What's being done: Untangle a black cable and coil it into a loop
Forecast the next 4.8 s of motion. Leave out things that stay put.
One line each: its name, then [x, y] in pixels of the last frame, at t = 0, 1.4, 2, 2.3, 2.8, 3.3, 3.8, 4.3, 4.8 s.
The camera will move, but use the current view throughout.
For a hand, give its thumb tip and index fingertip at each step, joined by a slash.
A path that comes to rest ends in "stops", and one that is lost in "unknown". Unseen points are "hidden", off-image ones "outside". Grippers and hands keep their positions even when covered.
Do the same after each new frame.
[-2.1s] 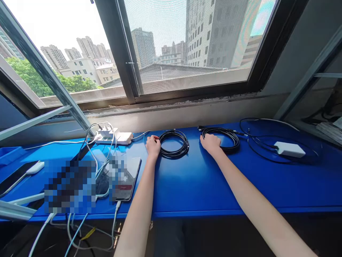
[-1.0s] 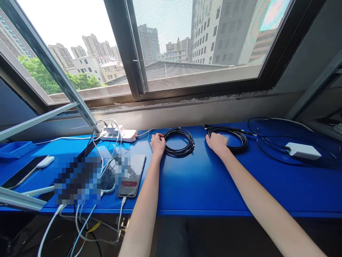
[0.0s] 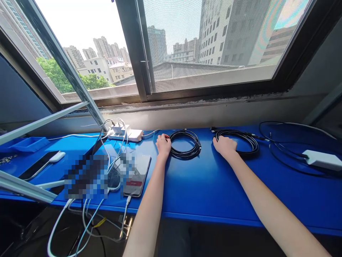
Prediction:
black HDMI cable: [238, 143] [244, 113] [219, 126] [204, 138] [203, 166] stops
left hand: [165, 140]/[169, 139] [165, 140]/[169, 139] [166, 141]/[168, 138] [168, 147]/[171, 144] [169, 162]/[175, 165] [175, 173]/[178, 176] [175, 178]/[180, 180] [181, 177]/[181, 173] [181, 180]/[173, 193]
right hand: [212, 137]/[215, 141] [222, 118]/[225, 111] [197, 132]/[199, 122] [191, 144]/[188, 141] [201, 177]/[191, 175] [195, 181]/[186, 178] [193, 181]/[186, 181] [194, 179]/[189, 175] [200, 181]/[196, 178]

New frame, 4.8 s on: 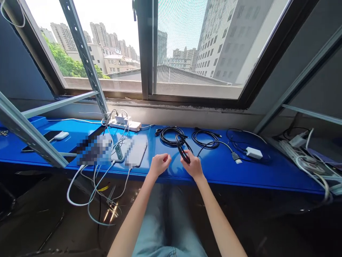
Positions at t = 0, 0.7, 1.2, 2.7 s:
black HDMI cable: [183, 148] [187, 163] [200, 149] [179, 107]
left hand: [169, 156]/[164, 163] [169, 156]/[164, 163] [167, 152]/[165, 161] [188, 87]/[184, 91]
right hand: [181, 157]/[179, 156] [182, 172]/[181, 177] [205, 142]/[198, 141] [182, 107]/[178, 109]

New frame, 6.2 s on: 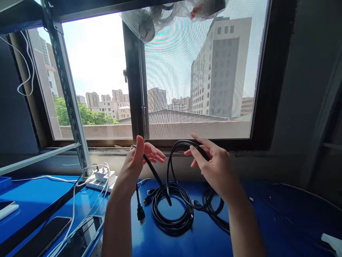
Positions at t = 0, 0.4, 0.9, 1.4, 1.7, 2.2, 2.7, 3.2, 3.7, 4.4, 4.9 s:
black HDMI cable: [176, 171] [178, 171] [183, 174] [189, 153] [175, 154] [181, 165] [191, 158] [202, 164] [188, 157] [182, 150] [178, 157]
left hand: [147, 132]/[156, 157] [166, 137]/[159, 170] [158, 139]/[157, 143] [180, 145]/[177, 156] [159, 142]/[150, 157] [165, 142]/[155, 159] [166, 144]/[159, 162] [182, 153]/[182, 169] [198, 165]/[206, 192] [169, 141]/[168, 150] [156, 132]/[159, 154]
right hand: [190, 146]/[187, 136] [164, 159]/[170, 143] [186, 154]/[183, 140] [197, 138]/[195, 125] [186, 145]/[192, 131] [182, 153]/[175, 137] [197, 145]/[194, 136] [214, 134]/[210, 130] [189, 142]/[188, 137] [197, 139]/[197, 130] [185, 142]/[183, 135]

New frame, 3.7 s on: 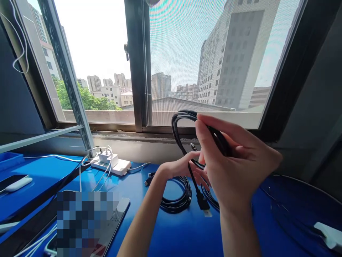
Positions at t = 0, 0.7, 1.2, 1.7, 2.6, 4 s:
black HDMI cable: [191, 143] [185, 135] [181, 142] [183, 141] [181, 139] [172, 164]
left hand: [201, 152]/[206, 177] [172, 125]/[170, 135] [159, 114]/[161, 139] [168, 119]/[165, 138] [169, 121]/[169, 125] [162, 155]/[158, 153]
right hand: [196, 123]/[195, 118] [203, 124]/[203, 115] [190, 126]/[188, 119] [200, 122]/[194, 121] [197, 122]/[196, 122] [177, 148]/[176, 145]

